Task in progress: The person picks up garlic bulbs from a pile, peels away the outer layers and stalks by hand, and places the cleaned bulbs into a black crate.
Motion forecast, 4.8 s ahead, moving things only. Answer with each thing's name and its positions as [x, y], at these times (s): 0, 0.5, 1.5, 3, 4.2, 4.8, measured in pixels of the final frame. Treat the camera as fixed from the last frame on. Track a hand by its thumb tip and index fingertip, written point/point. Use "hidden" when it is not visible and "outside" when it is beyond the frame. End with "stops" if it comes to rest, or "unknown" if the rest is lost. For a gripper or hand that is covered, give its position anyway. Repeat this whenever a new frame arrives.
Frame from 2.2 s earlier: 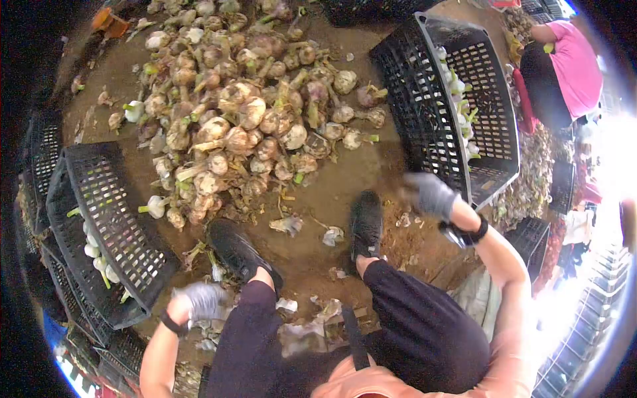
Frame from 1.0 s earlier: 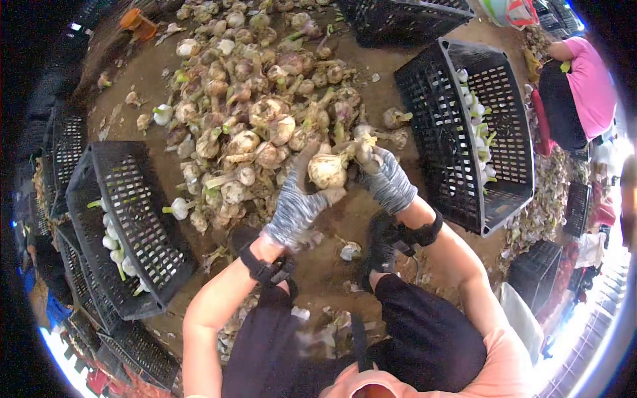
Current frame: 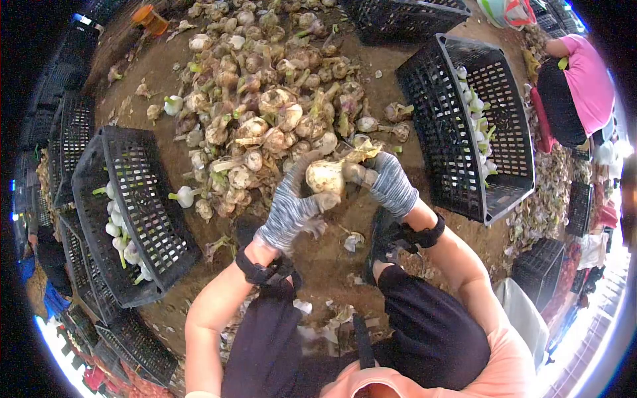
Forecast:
garlic bulb with green stalk: [324, 176] [312, 169] [319, 174] [330, 183] [315, 180] [270, 176]
left hand: [335, 196]/[326, 154] [292, 166]/[310, 156] [326, 197]/[311, 156] [310, 187]/[305, 168] [293, 172]/[301, 164] [243, 174]/[243, 169]
right hand: [348, 170]/[345, 166] [342, 187]/[337, 168] [344, 171]/[339, 164] [350, 172]/[337, 168] [361, 244]/[350, 225] [352, 212]/[342, 201]

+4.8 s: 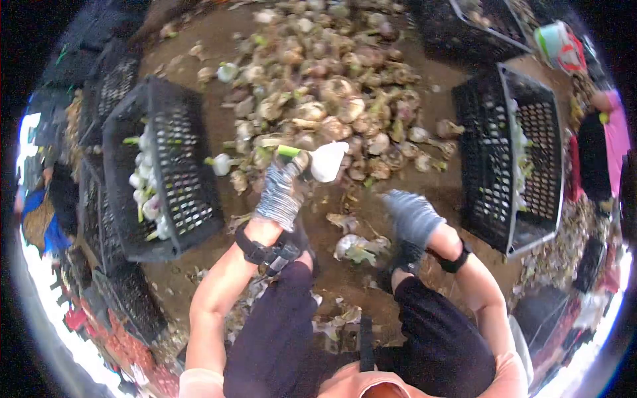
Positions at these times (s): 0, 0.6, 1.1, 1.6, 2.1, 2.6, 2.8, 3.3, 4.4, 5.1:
garlic bulb with short green stalk: hidden hidden [377, 164] [351, 171] [366, 176] [364, 183] [364, 174] [380, 192] [380, 165] [366, 167]
left hand: [298, 154]/[298, 149] [286, 150]/[281, 132] [377, 186]/[361, 141] [355, 176]/[360, 157] [383, 199]/[368, 158] [348, 161]/[369, 179] [342, 158]/[361, 178] [371, 172]/[374, 161] [372, 161]/[370, 161] [353, 161]/[362, 149]
right hand: [392, 216]/[385, 203] [389, 127]/[392, 117] [401, 154]/[396, 148] [426, 199]/[414, 195] [391, 170]/[389, 160] [391, 192]/[387, 183] [391, 194]/[387, 184] [398, 191]/[392, 185] [396, 191]/[399, 176] [390, 233]/[389, 223]

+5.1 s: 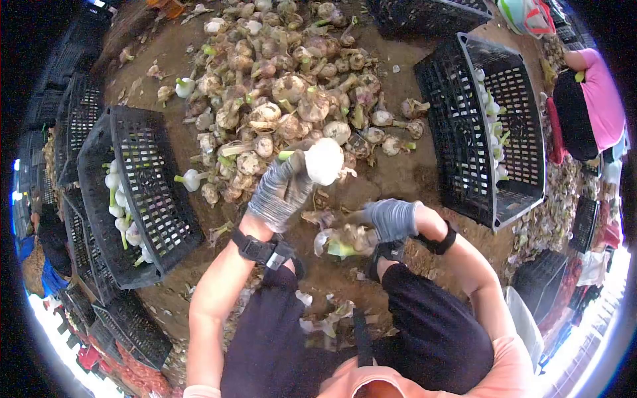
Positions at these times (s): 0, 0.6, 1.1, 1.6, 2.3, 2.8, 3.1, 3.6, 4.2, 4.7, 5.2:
garlic bulb with short green stalk: [323, 161] [342, 177] [328, 170] [325, 169] [325, 177] [309, 183] [117, 203] [107, 197] stops
garlic bulb with dry stalk: [264, 145] [264, 145] [264, 145] [264, 145] [264, 145] [264, 145] [264, 145] [259, 154] [269, 174] [313, 182] [310, 171]
left hand: [304, 158]/[315, 144] [336, 177]/[331, 163] [303, 166]/[317, 157] [300, 167]/[309, 161] [305, 166]/[314, 171] [300, 189]/[303, 174] [107, 220]/[119, 204] [255, 173]/[235, 147] [283, 195]/[263, 153] [335, 208]/[308, 166] [281, 158]/[309, 179]
right hand: [361, 225]/[360, 214] [361, 170]/[361, 167] [371, 242]/[358, 234] [414, 144]/[385, 143] [338, 171]/[342, 159] [337, 188]/[338, 176] [349, 206]/[350, 196] [337, 202]/[343, 197] [317, 192]/[308, 186] [334, 173]/[335, 164] [339, 192]/[337, 183]

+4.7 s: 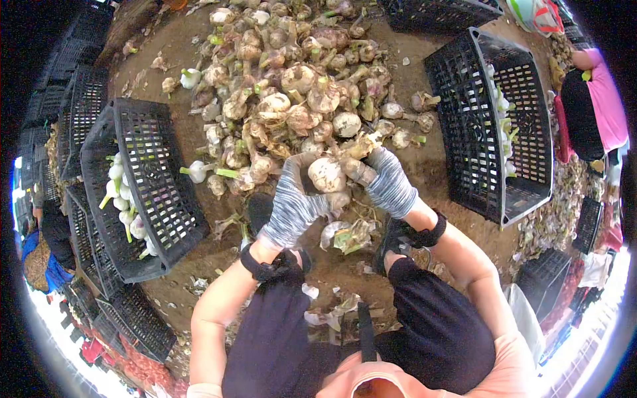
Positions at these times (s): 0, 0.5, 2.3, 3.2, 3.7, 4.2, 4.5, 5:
garlic bulb with dry stalk: [325, 174] [322, 162] [304, 171] hidden hidden hidden hidden hidden
round pale garlic bulb: [346, 124] [346, 124] [346, 124] [339, 160] [335, 169] [320, 165] [331, 173] [347, 185]
left hand: [348, 201]/[320, 157] [292, 149]/[320, 171] [289, 171]/[286, 164] [348, 177]/[340, 153] [360, 193]/[336, 149] [287, 149]/[329, 160] [314, 166]/[319, 142] [338, 176]/[336, 165]
right hand: [346, 165]/[347, 156] [351, 185]/[349, 175] [367, 199]/[364, 179] [349, 168]/[350, 136] [352, 156]/[351, 145] [359, 178]/[355, 166] [358, 184]/[351, 165] [365, 150]/[361, 148]

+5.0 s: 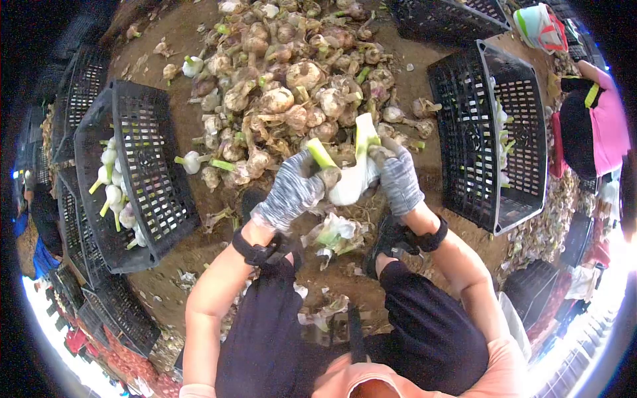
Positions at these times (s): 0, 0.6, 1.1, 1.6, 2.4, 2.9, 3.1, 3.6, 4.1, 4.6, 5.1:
round pale garlic bulb: [345, 185] [308, 159] hidden hidden hidden hidden hidden hidden hidden hidden hidden
large garlic bulb with thick stalk: [277, 100] [277, 100] [277, 100] [276, 105] [327, 164] [325, 163] [349, 165] [350, 185] [306, 147] [330, 170] [287, 167]
left hand: [340, 174]/[338, 164] [283, 154]/[287, 153] [144, 167]/[118, 170] [288, 109]/[267, 84] [341, 184]/[319, 147] [291, 145]/[327, 165] [291, 143]/[317, 140] [342, 175]/[339, 161] [285, 151]/[298, 145] [305, 165]/[318, 159] [265, 165]/[264, 158]
right hand: [368, 151]/[363, 149] [388, 222]/[371, 203] [342, 250]/[338, 234] [333, 219]/[330, 202] [351, 159]/[347, 146] [360, 174]/[356, 161] [364, 176]/[363, 165] [381, 144]/[374, 136] [401, 214]/[382, 196] [359, 153]/[351, 143] [325, 188]/[337, 163]

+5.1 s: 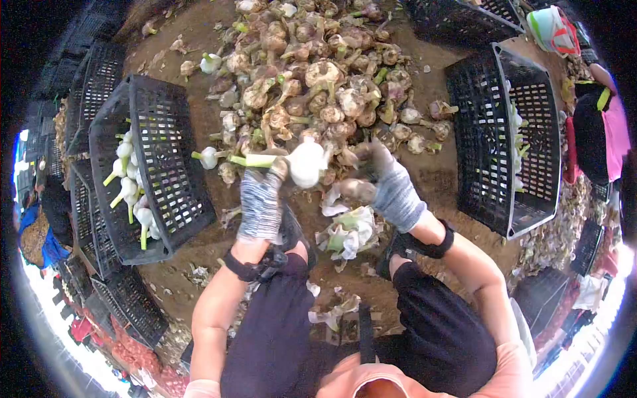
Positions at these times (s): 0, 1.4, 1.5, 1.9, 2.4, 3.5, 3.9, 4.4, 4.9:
large garlic bulb with thick stalk: [307, 164] [285, 190] [283, 200] [123, 217] [130, 212] hidden hidden hidden hidden
garlic bulb with long green stalk: [260, 168] [260, 168] [260, 168] [260, 168] [260, 166] [352, 169] [340, 165] [339, 167] [358, 184]
left hand: [285, 161]/[284, 155] [259, 195]/[256, 184] [251, 198]/[253, 186] [126, 230]/[113, 231] [273, 173]/[248, 158] [364, 199]/[347, 145] [327, 165]/[342, 158] [342, 168]/[333, 146] [343, 170]/[347, 166]
right hand: [344, 186]/[356, 162] [303, 205]/[310, 183] [314, 208]/[319, 195] [343, 236]/[344, 228] [341, 211]/[345, 203] [370, 156]/[363, 161] [359, 177]/[356, 168] [362, 175]/[360, 158] [376, 155]/[371, 148]

